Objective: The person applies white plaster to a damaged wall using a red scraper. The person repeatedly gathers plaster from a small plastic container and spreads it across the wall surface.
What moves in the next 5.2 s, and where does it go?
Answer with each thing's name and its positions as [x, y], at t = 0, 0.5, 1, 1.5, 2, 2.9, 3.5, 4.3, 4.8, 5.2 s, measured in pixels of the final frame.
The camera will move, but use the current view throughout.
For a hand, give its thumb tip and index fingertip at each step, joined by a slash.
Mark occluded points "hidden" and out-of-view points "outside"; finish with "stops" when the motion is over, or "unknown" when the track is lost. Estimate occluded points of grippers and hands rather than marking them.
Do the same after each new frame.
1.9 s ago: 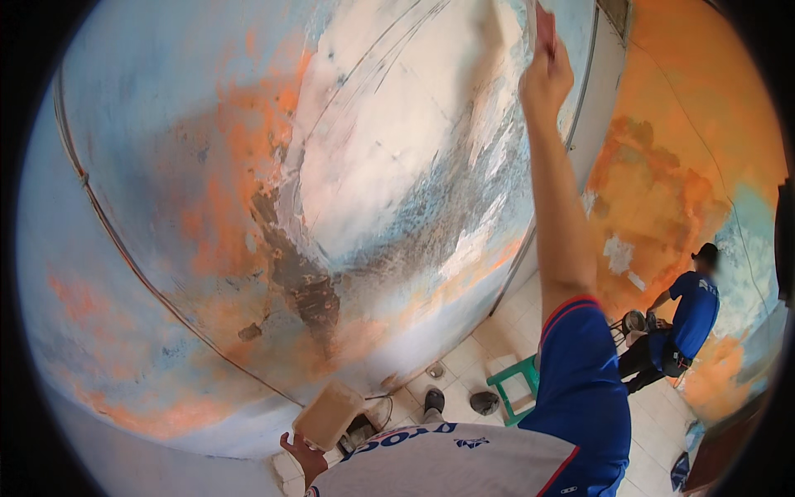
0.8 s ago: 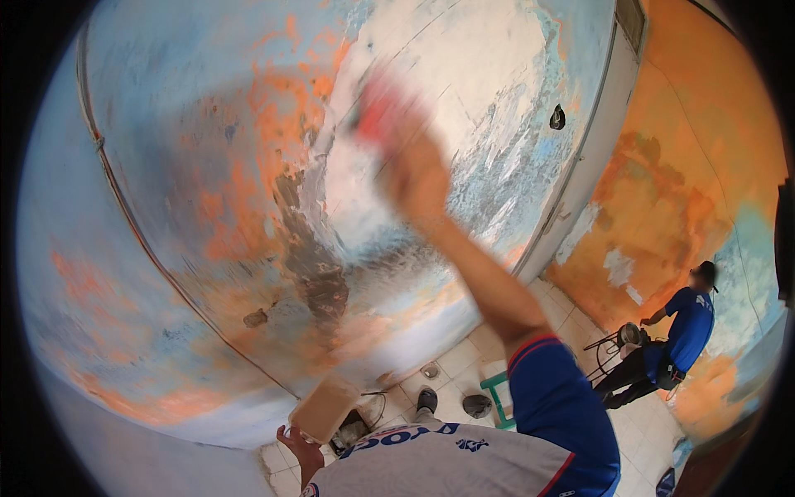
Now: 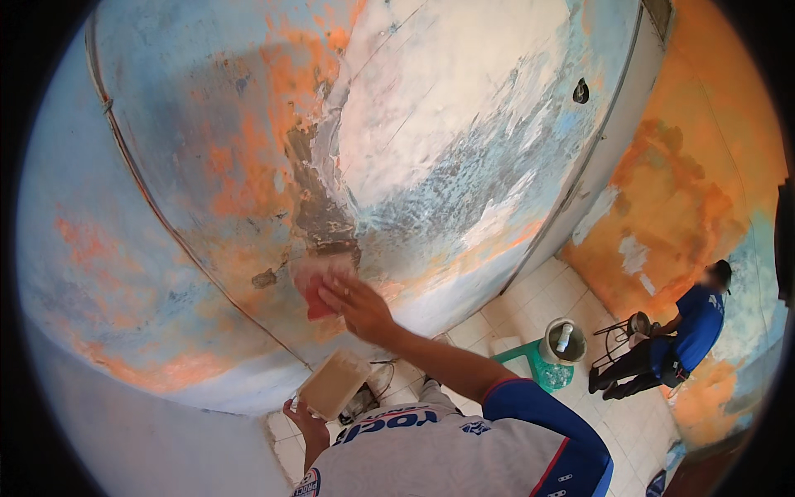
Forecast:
red plastic scraper: [322, 285] [409, 136] [474, 87] [316, 305] [357, 200] [423, 87] outside outside [390, 196] [322, 323]
left hand: [303, 398]/[292, 399] [308, 407]/[291, 401] [305, 414]/[290, 409] [311, 411]/[295, 406] [320, 415]/[292, 402] [325, 398]/[303, 385] [315, 407]/[298, 396] [319, 410]/[300, 403] [309, 408]/[298, 406] [316, 416]/[302, 417]
right hand: [349, 290]/[330, 279] [407, 177]/[402, 154] [459, 143]/[462, 111] [346, 314]/[328, 303] [362, 221]/[354, 205] [422, 127]/[423, 100] outside [482, 30]/[487, 2] [397, 223]/[387, 206] [350, 327]/[332, 317]

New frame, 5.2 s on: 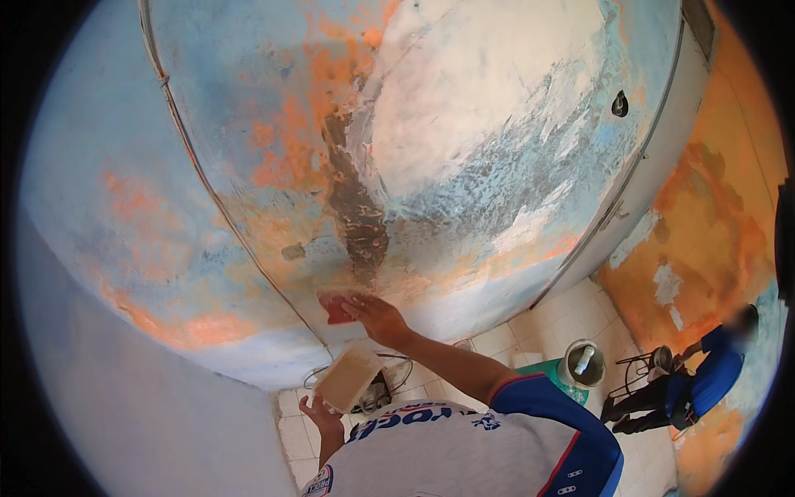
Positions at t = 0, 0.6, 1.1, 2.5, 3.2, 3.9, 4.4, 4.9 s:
red plastic scraper: [340, 304] [509, 319] [559, 334] [540, 338] [597, 133] outside outside outside
translucent plastic plaster container: [349, 378] [425, 370] [516, 339] [500, 348] [451, 361] [378, 362] [369, 361] [364, 358]
left hand: [321, 396]/[308, 395] [396, 387]/[374, 382] [490, 348]/[456, 333] [480, 346]/[448, 334] [417, 366]/[397, 364] [338, 366]/[328, 362] [342, 373]/[331, 360] [343, 384]/[334, 358]
right hand: [366, 312]/[350, 299] [516, 332]/[516, 313] [576, 337]/[570, 329] [559, 332]/[543, 324] [610, 139]/[603, 129] outside [479, 13]/[476, 3] outside

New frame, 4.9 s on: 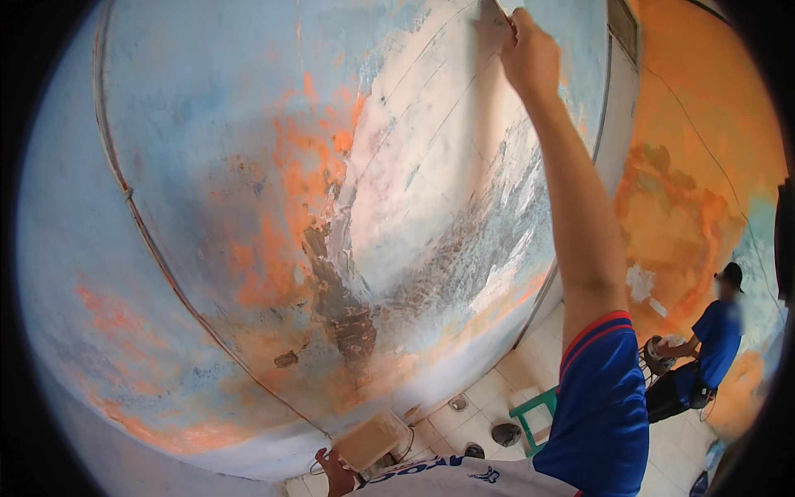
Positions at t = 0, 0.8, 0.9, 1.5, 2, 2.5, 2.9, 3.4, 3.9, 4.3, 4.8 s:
red plastic scraper: [507, 20] [382, 212] [333, 334] [352, 296] [508, 38] [511, 45] [323, 356] [408, 112] [535, 23] [331, 322] [390, 116]
translucent plastic plaster container: [369, 441] [370, 451] [374, 447] [373, 450] [368, 451] [361, 453] [361, 448] [358, 452] [352, 457] [359, 458] [352, 464]
left hand: [355, 469]/[340, 448] [355, 467]/[345, 454] [353, 463]/[344, 454] [356, 467]/[343, 457] [350, 471]/[336, 460] [336, 467]/[323, 462] [328, 461]/[321, 462] [330, 467]/[320, 465] [319, 474]/[315, 474] [328, 479]/[321, 479] [319, 482]/[317, 483]
right hand: [502, 30]/[495, 13] [385, 230]/[376, 209] [342, 350]/[328, 334] [363, 304]/[347, 283] [475, 55]/[476, 52] [483, 53]/[480, 42] [345, 353]/[327, 344] [423, 149]/[425, 135] [525, 17]/[519, 1] [352, 303]/[328, 289] [409, 148]/[391, 125]

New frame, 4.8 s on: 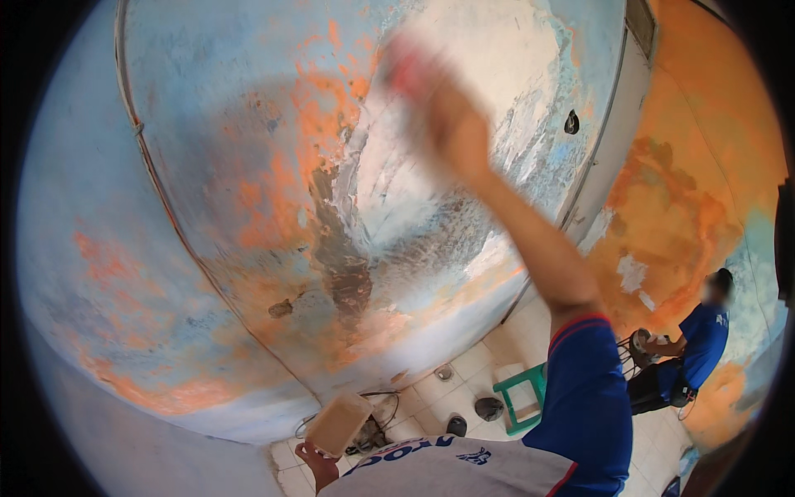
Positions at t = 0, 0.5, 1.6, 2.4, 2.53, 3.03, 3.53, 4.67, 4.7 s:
red plastic scraper: [412, 68] [532, 1] [401, 141] [537, 23] [537, 12] [428, 178] [357, 234] [548, 52] [555, 36]
translucent plastic plaster container: [339, 424] [339, 415] [352, 413] [342, 417] [338, 416] [339, 417] [339, 417] [349, 411] [349, 410]
left hand: [305, 441]/[304, 443] [305, 431]/[302, 433] [322, 430]/[313, 431] [311, 431]/[305, 433] [306, 432]/[303, 434] [307, 431]/[304, 434] [303, 430]/[303, 431] [341, 439]/[320, 419] [333, 434]/[315, 421]
right hand: [429, 101]/[413, 76] [519, 10]/outside [427, 165]/[403, 146] [526, 50]/[519, 30] [541, 28]/[536, 6] [446, 186]/[434, 163] [381, 252]/[359, 234] [555, 65]/[553, 53] [558, 56]/[555, 41]

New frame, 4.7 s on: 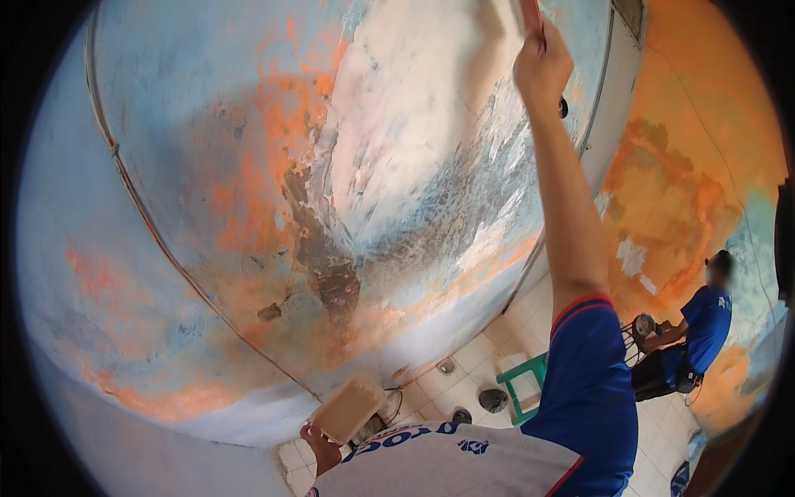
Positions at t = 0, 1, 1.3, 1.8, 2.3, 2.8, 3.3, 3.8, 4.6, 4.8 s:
red plastic scraper: [530, 16] [379, 216] [363, 284] [346, 334] [473, 311] [535, 316] [506, 312] [502, 317] [495, 325] [505, 317]
translucent plastic plaster container: [349, 409] [345, 414] [343, 416] [347, 415] [390, 385] [477, 337] [484, 312] [494, 300] [496, 309] [501, 312]
left hand: [334, 434]/[316, 421] [311, 427]/[308, 427] [311, 431]/[310, 432] [317, 431]/[316, 433] [362, 406]/[346, 405] [456, 356]/[427, 352] [471, 332]/[432, 321] [482, 324]/[431, 313] [480, 334]/[435, 325] [477, 332]/[437, 323]
right hand: [534, 36]/[531, 21] [387, 253]/[379, 232] [383, 302]/[374, 290] [369, 340]/[355, 329] [484, 319]/[478, 307] [551, 321]/[548, 311] [519, 309]/[507, 304] [499, 305]/[488, 300] [506, 316]/[494, 318] [520, 308]/[507, 311]

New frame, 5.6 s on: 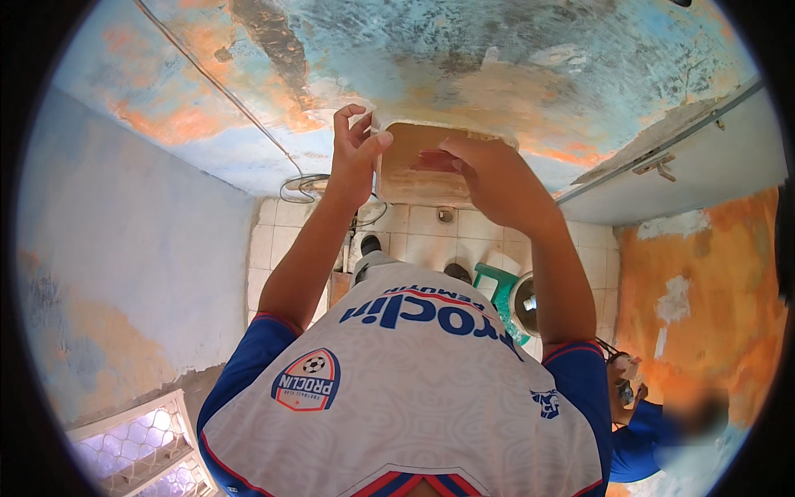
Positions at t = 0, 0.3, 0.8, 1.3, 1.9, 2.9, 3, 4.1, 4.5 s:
red plastic scraper: [434, 162] [561, 119] outside outside outside outside hidden [370, 74] outside
translucent plastic plaster container: [445, 162] [430, 172] [382, 199] [336, 190] [337, 189] [341, 193] [341, 192] [335, 191] [325, 192]
left hand: [385, 136]/[364, 108] [370, 160]/[366, 144] [335, 201]/[340, 194] [295, 189]/[296, 187] [298, 189]/[298, 189] [300, 194]/[298, 195] [299, 193]/[298, 194] [297, 198]/[295, 198] [296, 209]/[288, 202]
right hand: [461, 164]/[441, 150] [579, 138]/[579, 110] outside outside outside outside unknown

